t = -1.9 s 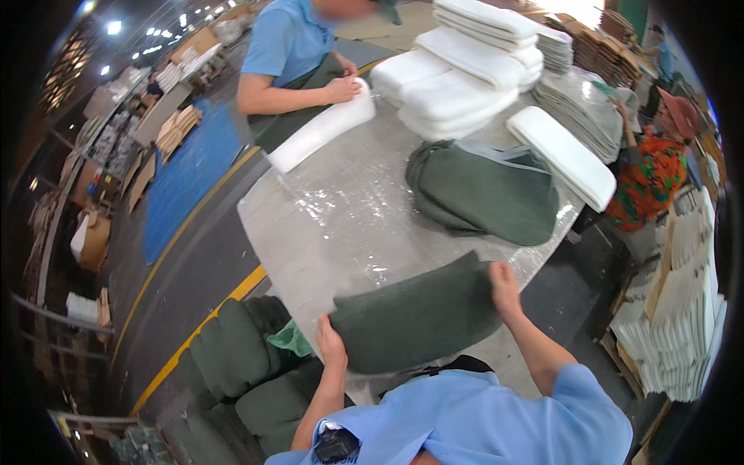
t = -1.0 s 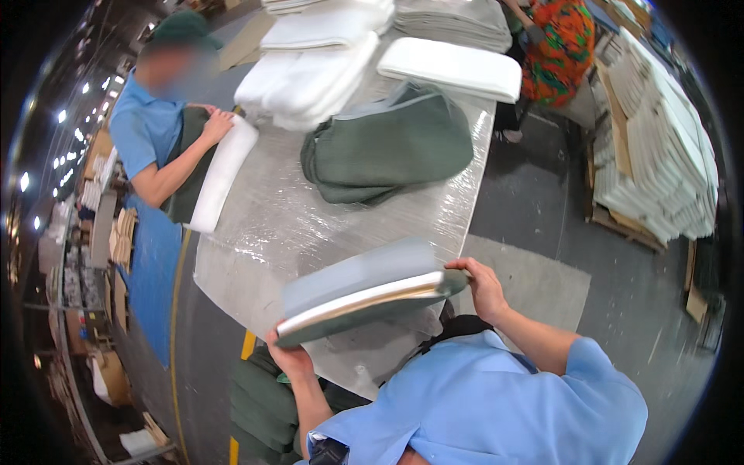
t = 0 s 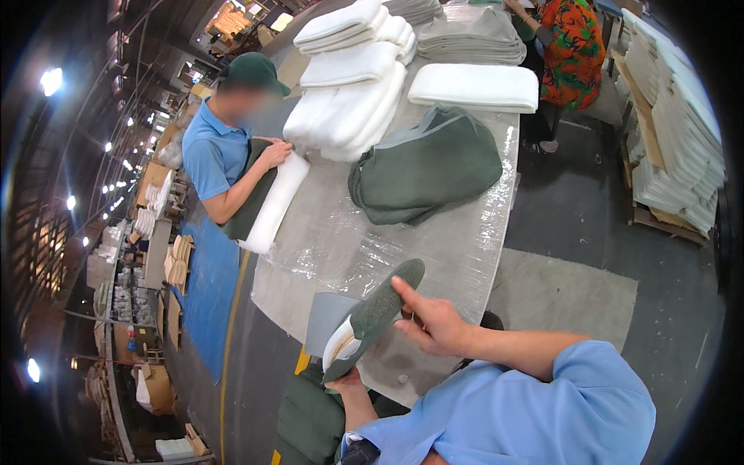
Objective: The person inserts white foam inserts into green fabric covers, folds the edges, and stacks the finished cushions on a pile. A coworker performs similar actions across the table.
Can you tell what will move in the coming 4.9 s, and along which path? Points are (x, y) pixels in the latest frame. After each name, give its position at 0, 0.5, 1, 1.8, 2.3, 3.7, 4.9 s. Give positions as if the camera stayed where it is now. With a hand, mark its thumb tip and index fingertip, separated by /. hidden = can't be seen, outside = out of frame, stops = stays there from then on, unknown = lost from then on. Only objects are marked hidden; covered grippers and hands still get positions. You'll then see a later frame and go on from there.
green covered cushion: (370, 319) (371, 320) (368, 319) (422, 335) stops
left hand: (319, 363)/(325, 343) (322, 363)/(328, 341) (331, 358)/(347, 339) (360, 369)/(362, 367) (359, 364)/(363, 364) (366, 368)/(356, 363) (370, 355)/(365, 359)
right hand: (401, 325)/(396, 277) (415, 292)/(405, 260) (411, 309)/(402, 271) (453, 290)/(469, 270) (441, 287)/(465, 267) (432, 290)/(439, 253) (421, 286)/(434, 265)

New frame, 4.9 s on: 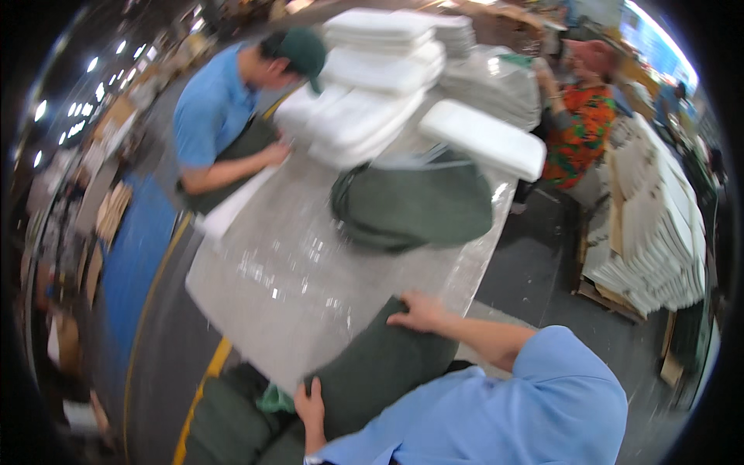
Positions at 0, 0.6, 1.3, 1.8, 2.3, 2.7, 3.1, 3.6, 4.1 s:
green covered cushion: (379, 370) (394, 369) (391, 364) (373, 319) (380, 321) (391, 328) (385, 324) (381, 326) (373, 322)
left hand: (318, 379)/(308, 381) (320, 374)/(320, 380) (316, 366)/(314, 371) (380, 257)/(374, 248) (433, 366)/(425, 337) (437, 366)/(430, 338) (430, 375)/(437, 363) (365, 391)/(366, 392) (331, 372)/(328, 373)
right hand: (388, 320)/(401, 300) (391, 311)/(399, 303) (396, 305)/(406, 304) (429, 355)/(425, 363) (399, 301)/(401, 293) (354, 291)/(349, 256) (374, 341)/(357, 311) (373, 266)/(370, 251) (363, 347)/(352, 310)

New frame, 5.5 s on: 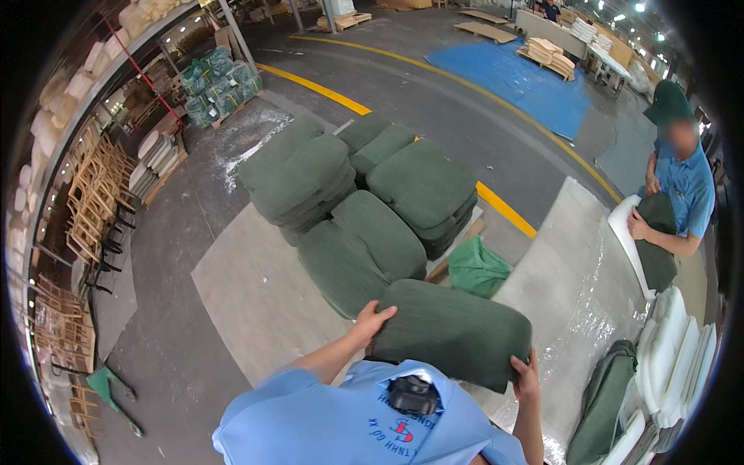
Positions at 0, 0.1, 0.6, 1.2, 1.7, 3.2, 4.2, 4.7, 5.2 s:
green covered cushion: (451, 332) (415, 308) (360, 229) stops
white foam insert: (614, 453) (614, 453) (614, 453) (614, 453) (614, 453) (614, 453) (607, 462) (567, 426) (524, 355)
left hand: (403, 302)/(391, 299) (342, 292)/(337, 291) (297, 250)/(294, 262) (327, 255)/(329, 268) (383, 302)/(375, 302) (527, 427)/(529, 420) (572, 431)/(573, 424) (620, 365)/(609, 370) (547, 285)/(546, 287)
right hand: (515, 360)/(524, 342) (476, 313)/(484, 291) (412, 240)/(418, 230) (444, 358)/(446, 358) (425, 429)/(421, 431) outside outside outside (542, 439)/(557, 428)

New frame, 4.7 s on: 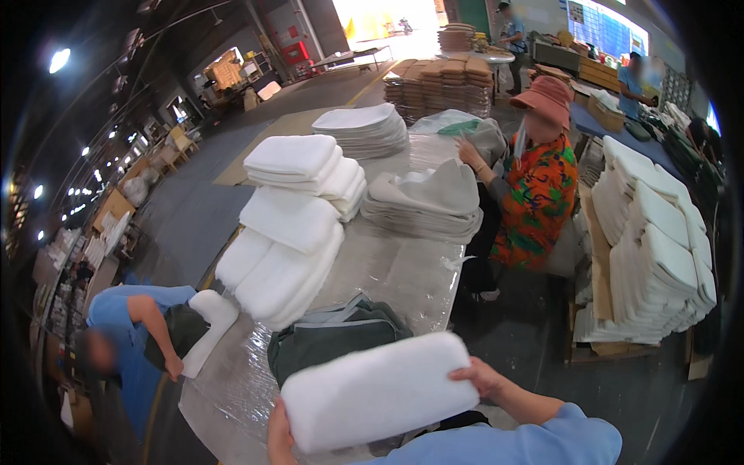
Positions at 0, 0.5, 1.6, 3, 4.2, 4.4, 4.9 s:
white foam insert: (379, 391) outside outside (374, 453) (374, 453) (374, 453) (345, 458)
green fabric cover: (337, 337) (337, 337) (346, 355) (358, 415) outside outside outside
left hand: (278, 396)/(293, 393) outside outside (308, 462)/(318, 430) outside outside outside
right hand: (449, 376)/(442, 364) outside/(360, 450) (321, 386)/(318, 378) (379, 399)/(371, 392) outside outside outside

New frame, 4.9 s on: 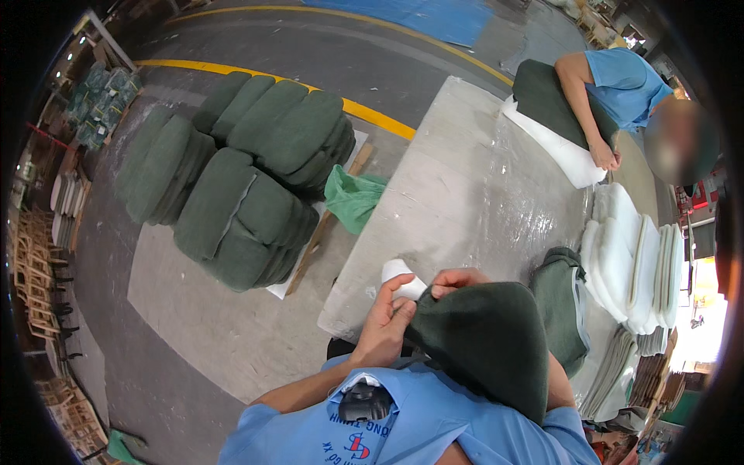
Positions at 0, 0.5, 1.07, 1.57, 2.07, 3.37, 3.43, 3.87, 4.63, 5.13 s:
white foam insert: (407, 287) (414, 320) (420, 355) (424, 322) (394, 334) outside stops
green fabric cover: (482, 341) (435, 310) (433, 315) (443, 284) (395, 278) (424, 425) (418, 403) (401, 373) (383, 375) (370, 368)
left hand: (412, 302)/(413, 277) (369, 276)/(370, 262) (366, 289)/(378, 270) (385, 270)/(396, 250) (343, 246)/(352, 230) (408, 418)/(428, 420) (386, 423)/(411, 427) (419, 385)/(429, 384) (417, 374)/(403, 359) (390, 352)/(397, 350)
right hand: (433, 293)/(432, 297) (387, 258)/(380, 254) (483, 277)/(478, 256) (479, 389)/(504, 373) (428, 405)/(460, 388) (424, 431)/(440, 418) (421, 414)/(431, 398) (404, 396)/(419, 373) (391, 416)/(387, 429) (372, 413)/(382, 425)

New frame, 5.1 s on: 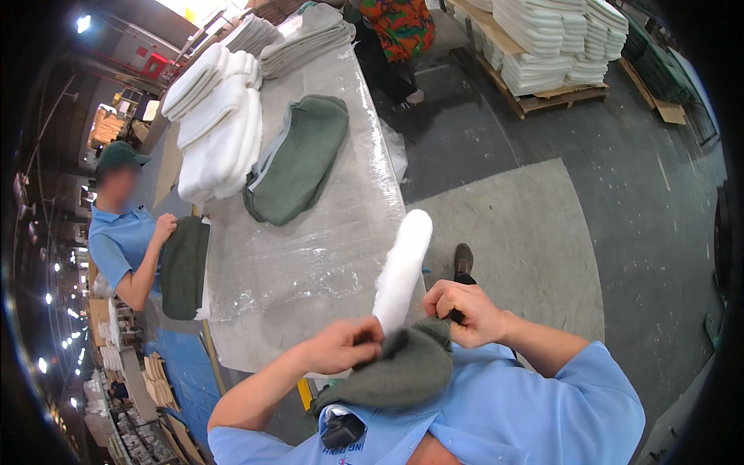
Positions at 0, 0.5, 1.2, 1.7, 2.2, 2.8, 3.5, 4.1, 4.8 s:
white foam insert: (398, 281) (398, 281) (398, 281) (398, 281) (449, 162) (412, 182) (385, 258) (382, 276) (370, 316)
green fabric cover: (393, 370) (358, 337) (367, 324) (360, 321) (383, 291) (381, 279) (389, 297) (402, 290) (406, 307)
left hand: (377, 354)/(375, 346) (395, 273)/(402, 292) (420, 273)/(415, 286) (411, 281)/(400, 285) (420, 232)/(418, 227) (419, 217)/(413, 224) (413, 228)/(405, 234) (386, 261)/(386, 268) (370, 356)/(371, 358)
right hand: (447, 323)/(448, 315) (434, 299)/(427, 286) (424, 290)/(430, 283) (417, 289)/(419, 294) (420, 249)/(416, 247) (425, 219)/(419, 225) (410, 234)/(408, 248) (418, 232)/(410, 236) (431, 312)/(379, 303)

